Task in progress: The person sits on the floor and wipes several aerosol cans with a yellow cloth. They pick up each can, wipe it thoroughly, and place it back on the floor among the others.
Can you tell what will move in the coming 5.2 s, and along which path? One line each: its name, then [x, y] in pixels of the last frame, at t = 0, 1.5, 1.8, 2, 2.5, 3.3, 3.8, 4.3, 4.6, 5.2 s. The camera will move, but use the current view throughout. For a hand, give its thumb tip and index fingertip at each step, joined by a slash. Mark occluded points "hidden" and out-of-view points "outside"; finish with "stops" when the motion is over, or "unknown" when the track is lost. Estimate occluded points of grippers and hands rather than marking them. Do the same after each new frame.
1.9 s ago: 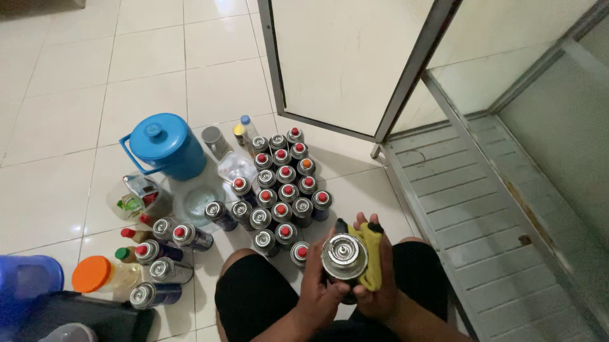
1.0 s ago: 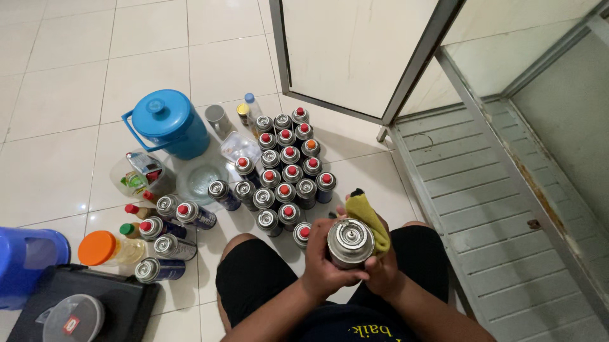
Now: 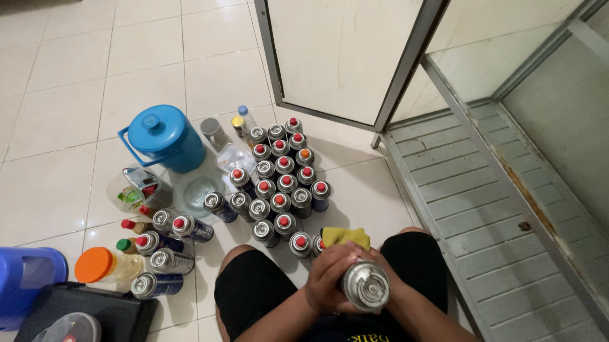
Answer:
yellow and gray cloth: [344, 237] [361, 235] [384, 210] [386, 193] [362, 181] [360, 178] [384, 185] [345, 234] [338, 248] [350, 245]
capless aerosol can: [364, 283] [345, 241] [358, 216] [363, 198] [353, 186] [351, 187] [357, 189] stops
blue aerosol can with orange cap: [319, 244] [319, 244] [319, 244] [319, 244] [319, 244] [321, 245] [326, 249] [340, 273] [330, 284] [338, 274]
left hand: [374, 308]/[353, 258] [356, 262]/[344, 224] [354, 257]/[338, 223] [334, 250]/[322, 226] [328, 261]/[310, 227] [325, 262]/[320, 239] [331, 264]/[327, 241] [346, 277]/[328, 228] [335, 269]/[340, 232] [352, 289]/[344, 242]
right hand: [355, 241]/[341, 250] [344, 260]/[355, 219] [363, 229]/[382, 197] [367, 206]/[386, 179] [350, 193]/[364, 172] [345, 194]/[362, 171] [371, 187]/[391, 180] [363, 243]/[344, 227] [336, 266]/[334, 240] [343, 257]/[349, 242]

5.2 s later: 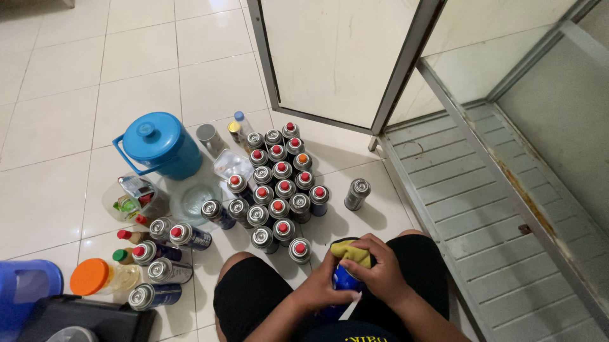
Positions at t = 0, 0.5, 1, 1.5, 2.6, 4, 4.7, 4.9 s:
yellow and gray cloth: [351, 252] [371, 239] [350, 238] [329, 255] [348, 250] [344, 236] [339, 245] [336, 245]
blue aerosol can with orange cap: [341, 283] [338, 274] [341, 271] [333, 257] [330, 266] [315, 242] stops
left hand: [354, 297]/[345, 248] [354, 281]/[334, 246] [354, 281]/[333, 243] [329, 237]/[333, 225] [316, 261]/[318, 228] [283, 234]/[302, 217] [289, 222]/[313, 212] [286, 223]/[314, 213]
right hand: [344, 265]/[350, 249] [395, 238]/[374, 219] [368, 245]/[354, 236] [329, 292]/[331, 244] [331, 293]/[325, 264] [334, 269]/[348, 244] [335, 264]/[333, 237] [333, 260]/[328, 239]

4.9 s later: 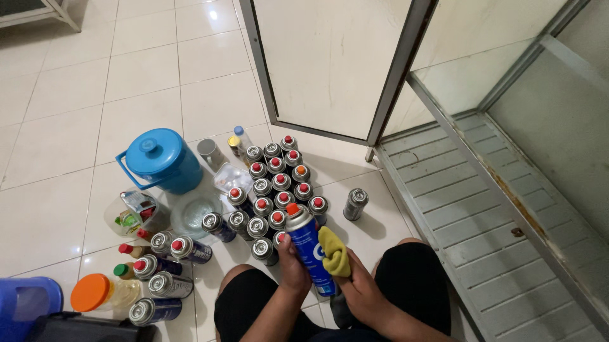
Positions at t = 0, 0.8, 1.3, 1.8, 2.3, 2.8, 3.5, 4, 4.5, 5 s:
yellow and gray cloth: [334, 254] [348, 205] [351, 216] [366, 218] [380, 238] [351, 253] [377, 255] [352, 255] [360, 263] [369, 268]
blue aerosol can with orange cap: [311, 251] [338, 269] [319, 261] [327, 277] [309, 263] [333, 270] [345, 249] [324, 251] [330, 261] [347, 256]
left hand: [285, 234]/[313, 223] [319, 244]/[340, 245] [299, 240]/[328, 231] [327, 267]/[332, 243] [289, 245]/[314, 233] [322, 260]/[339, 241] [330, 246]/[332, 239] [328, 264]/[318, 234] [338, 282]/[320, 239] [348, 269]/[342, 241]
right hand: [331, 269]/[326, 248] [357, 208]/[343, 204] [358, 224]/[352, 222] [378, 226]/[378, 211] [403, 253]/[395, 217] [353, 268]/[353, 242] [346, 277]/[346, 263] [336, 286]/[332, 264] [344, 283]/[345, 259] [348, 286]/[348, 268]

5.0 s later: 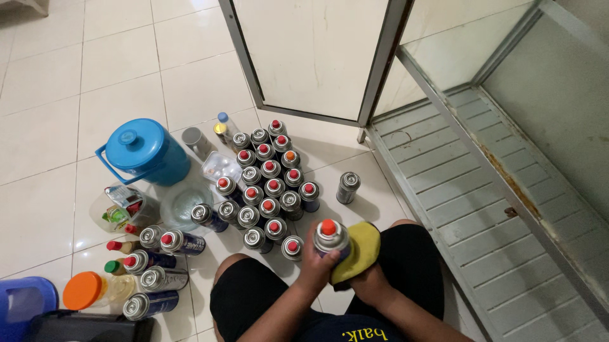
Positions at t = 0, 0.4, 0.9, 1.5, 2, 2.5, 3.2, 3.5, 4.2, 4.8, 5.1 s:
yellow and gray cloth: [360, 249] [359, 239] [367, 215] [349, 209] [347, 211] [359, 215] [354, 249] [342, 252] [331, 269] [318, 249] [323, 248]
blue aerosol can with orange cap: [331, 241] [344, 240] [351, 219] [340, 208] stops
white and navy aerosol can with red cap: [292, 248] [292, 248] [292, 248] hidden hidden hidden hidden [309, 250] [300, 234] [291, 221] [312, 221]
left hand: [336, 253]/[331, 224] [330, 250]/[328, 210] [338, 240]/[323, 219] [312, 247]/[298, 225] [313, 256]/[296, 227] [308, 259]/[297, 228] [298, 257]/[298, 228] [315, 258]/[299, 230] [307, 232]/[307, 223] [292, 222]/[285, 212] [286, 217]/[293, 210]
right hand: [339, 268]/[338, 251] [343, 265]/[341, 243] [346, 234]/[354, 209] [338, 221]/[347, 203] [335, 221]/[347, 202] [343, 229]/[352, 213] [333, 264]/[335, 241] [330, 273]/[335, 237] [319, 231]/[326, 213] [347, 254]/[333, 238] [339, 253]/[332, 232]

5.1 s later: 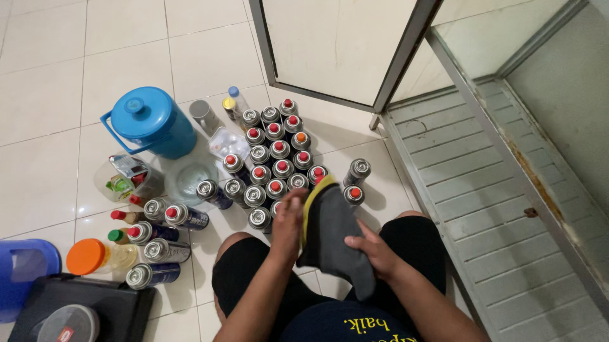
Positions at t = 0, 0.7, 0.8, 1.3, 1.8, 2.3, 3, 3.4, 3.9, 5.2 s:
yellow and gray cloth: [332, 233] [335, 212] [342, 210] [351, 212] [334, 218] [341, 239] [296, 218] [339, 218] [328, 216] [324, 215]
white and navy aerosol can with red cap: [324, 204] [333, 210] [342, 204] [353, 199] [331, 200] [359, 204] [377, 210] [355, 228] [344, 232] [351, 236]
left hand: [296, 199]/[304, 192] [337, 232]/[331, 207] [350, 242]/[332, 211] [348, 243]/[336, 219] [347, 231]/[329, 204] [333, 223]/[344, 220] [290, 206]/[299, 199] [349, 234]/[344, 208] [350, 227]/[336, 209] [330, 217]/[340, 220]
right hand: [350, 238]/[341, 217] [347, 230]/[354, 213] [361, 219]/[356, 205] [351, 227]/[365, 197] [345, 233]/[351, 227] [363, 209]/[361, 188] [389, 222]/[407, 189] [363, 215]/[359, 193] [361, 213]/[342, 202] [353, 240]/[351, 214]

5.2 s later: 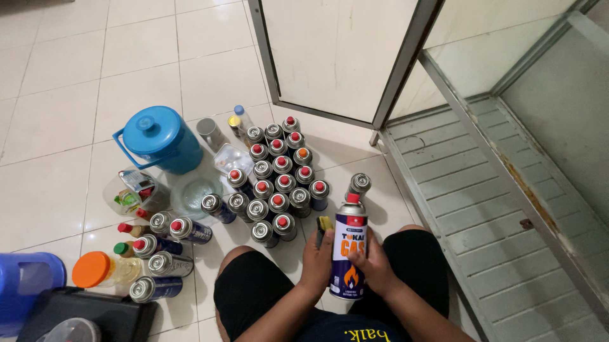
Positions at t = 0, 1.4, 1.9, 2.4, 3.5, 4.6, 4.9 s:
yellow and gray cloth: [323, 228] [334, 229] [337, 245] [318, 225] [322, 251] [318, 233] [330, 228]
white and navy aerosol can with red cap: [349, 249] [360, 246] [365, 237] [355, 256] [359, 249] [358, 247] [353, 240]
left hand: [329, 229]/[338, 232] [337, 240]/[346, 239] [341, 248]/[342, 239] [314, 228]/[338, 230] [329, 240]/[337, 237] [329, 241]/[329, 236] [339, 246]/[346, 236]
right hand: [351, 252]/[350, 227] [360, 259]/[361, 224] [359, 251]/[374, 215] [349, 277]/[376, 245] [348, 264]/[371, 232] [347, 264]/[354, 233] [333, 264]/[343, 232]

